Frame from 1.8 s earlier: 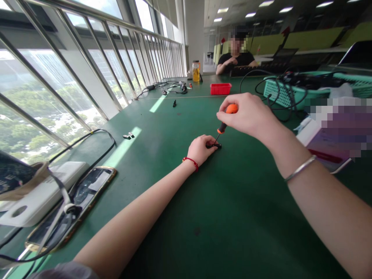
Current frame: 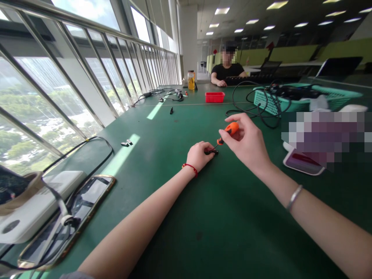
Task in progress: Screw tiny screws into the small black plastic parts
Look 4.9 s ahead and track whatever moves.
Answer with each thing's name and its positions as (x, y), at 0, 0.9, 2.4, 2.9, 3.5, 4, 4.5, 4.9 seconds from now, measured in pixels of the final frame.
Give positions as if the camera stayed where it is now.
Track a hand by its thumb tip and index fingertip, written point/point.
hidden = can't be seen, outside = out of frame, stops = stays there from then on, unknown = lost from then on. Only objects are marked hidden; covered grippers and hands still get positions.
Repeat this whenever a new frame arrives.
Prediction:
orange and black screwdriver: (226, 135) (244, 175) (241, 182) (259, 154) (221, 147) (221, 147) (224, 149) (226, 145)
small black plastic part: (212, 152) (210, 166) (209, 165) (210, 163) (212, 152) (215, 151) stops
left hand: (213, 154)/(214, 153) (210, 167)/(213, 167) (209, 167)/(211, 168) (209, 164)/(211, 165) (211, 152)/(212, 153) (214, 153)/(214, 152) (209, 149)/(210, 148) (209, 150)/(210, 150)
right hand: (220, 133)/(225, 124) (236, 173)/(241, 162) (233, 180)/(234, 170) (248, 166)/(243, 158) (217, 156)/(215, 150) (219, 154)/(215, 151) (219, 153)/(218, 151) (221, 151)/(218, 146)

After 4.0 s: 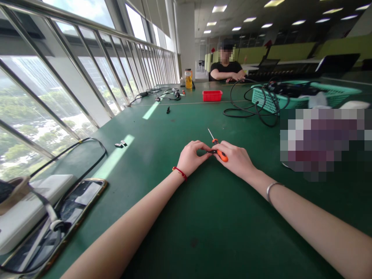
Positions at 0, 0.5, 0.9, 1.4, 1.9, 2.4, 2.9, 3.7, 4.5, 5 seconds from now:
orange and black screwdriver: (218, 147) (221, 150) (223, 145) (219, 148) (234, 140) (231, 143) stops
small black plastic part: (212, 151) (212, 150) (211, 150) (211, 151) (211, 151) (211, 150) (177, 143) (139, 150) stops
left hand: (210, 154)/(210, 153) (205, 149)/(206, 149) (205, 151)/(206, 150) (209, 153)/(208, 153) (211, 159)/(210, 158) (210, 155)/(211, 155) (176, 148)/(176, 148) (136, 148)/(133, 147) (137, 150)/(134, 149) (138, 151)/(136, 149)
right hand: (215, 154)/(212, 151) (216, 153)/(215, 151) (218, 152)/(214, 146) (215, 154)/(212, 151) (229, 144)/(226, 142) (226, 145)/(223, 145) (227, 146)/(223, 145) stops

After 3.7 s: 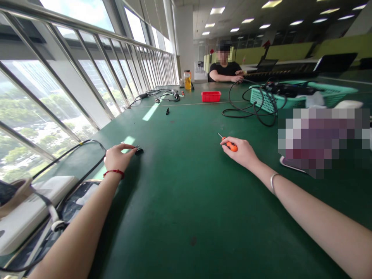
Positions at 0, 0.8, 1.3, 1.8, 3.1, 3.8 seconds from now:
orange and black screwdriver: (229, 144) (229, 144) (229, 144) (229, 144) (235, 135) (235, 144)
small black plastic part: (139, 151) (139, 151) (140, 151) (140, 152) (208, 151) (204, 149)
left hand: (136, 149)/(134, 148) (137, 150)/(135, 150) (138, 152)/(136, 150) (138, 151)/(135, 150) (208, 153)/(209, 148) (205, 151)/(204, 151)
right hand: (224, 147)/(221, 146) (224, 148)/(221, 147) (224, 148)/(221, 147) (224, 148)/(221, 147) (231, 136)/(232, 135) (225, 142)/(236, 143)

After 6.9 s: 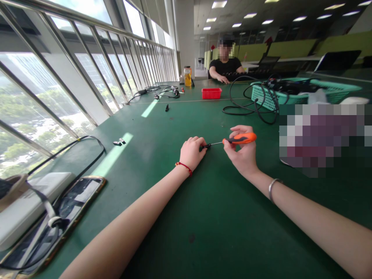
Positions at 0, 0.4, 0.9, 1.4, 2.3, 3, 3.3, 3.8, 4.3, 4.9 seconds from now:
orange and black screwdriver: (234, 140) (234, 144) (232, 144) (233, 150) (232, 151) (232, 149) (232, 150) (231, 152) (227, 147) (234, 144)
right hand: (224, 142)/(233, 132) (223, 143)/(229, 136) (224, 141)/(229, 136) (224, 145)/(226, 150) (223, 146)/(225, 151) (219, 145)/(225, 140) (220, 143)/(226, 139) (218, 145)/(222, 143) (219, 145)/(222, 148) (228, 139)/(231, 143)

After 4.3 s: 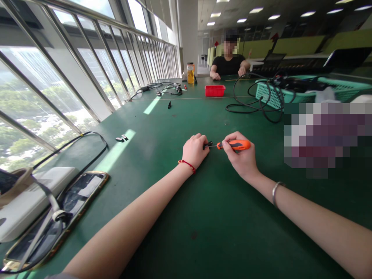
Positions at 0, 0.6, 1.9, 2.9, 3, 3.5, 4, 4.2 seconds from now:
orange and black screwdriver: (231, 145) (238, 141) (238, 135) (235, 117) (233, 118) (229, 120) stops
left hand: (206, 147)/(206, 148) (206, 146)/(206, 147) (210, 148)/(210, 147) (213, 148)/(218, 148) stops
right hand: (223, 143)/(225, 146) (232, 137)/(235, 141) (233, 138)/(232, 132) (227, 108)/(234, 117) (224, 108)/(232, 117) (223, 110)/(228, 118) (219, 110)/(227, 118) (218, 109)/(228, 118)

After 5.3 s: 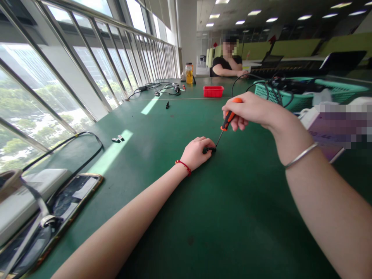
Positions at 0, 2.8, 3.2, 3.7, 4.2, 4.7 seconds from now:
right hand: (217, 110)/(226, 119) (227, 102)/(230, 112) (223, 105)/(227, 115) (222, 110)/(226, 111) (223, 110)/(227, 115) (223, 108)/(227, 111)

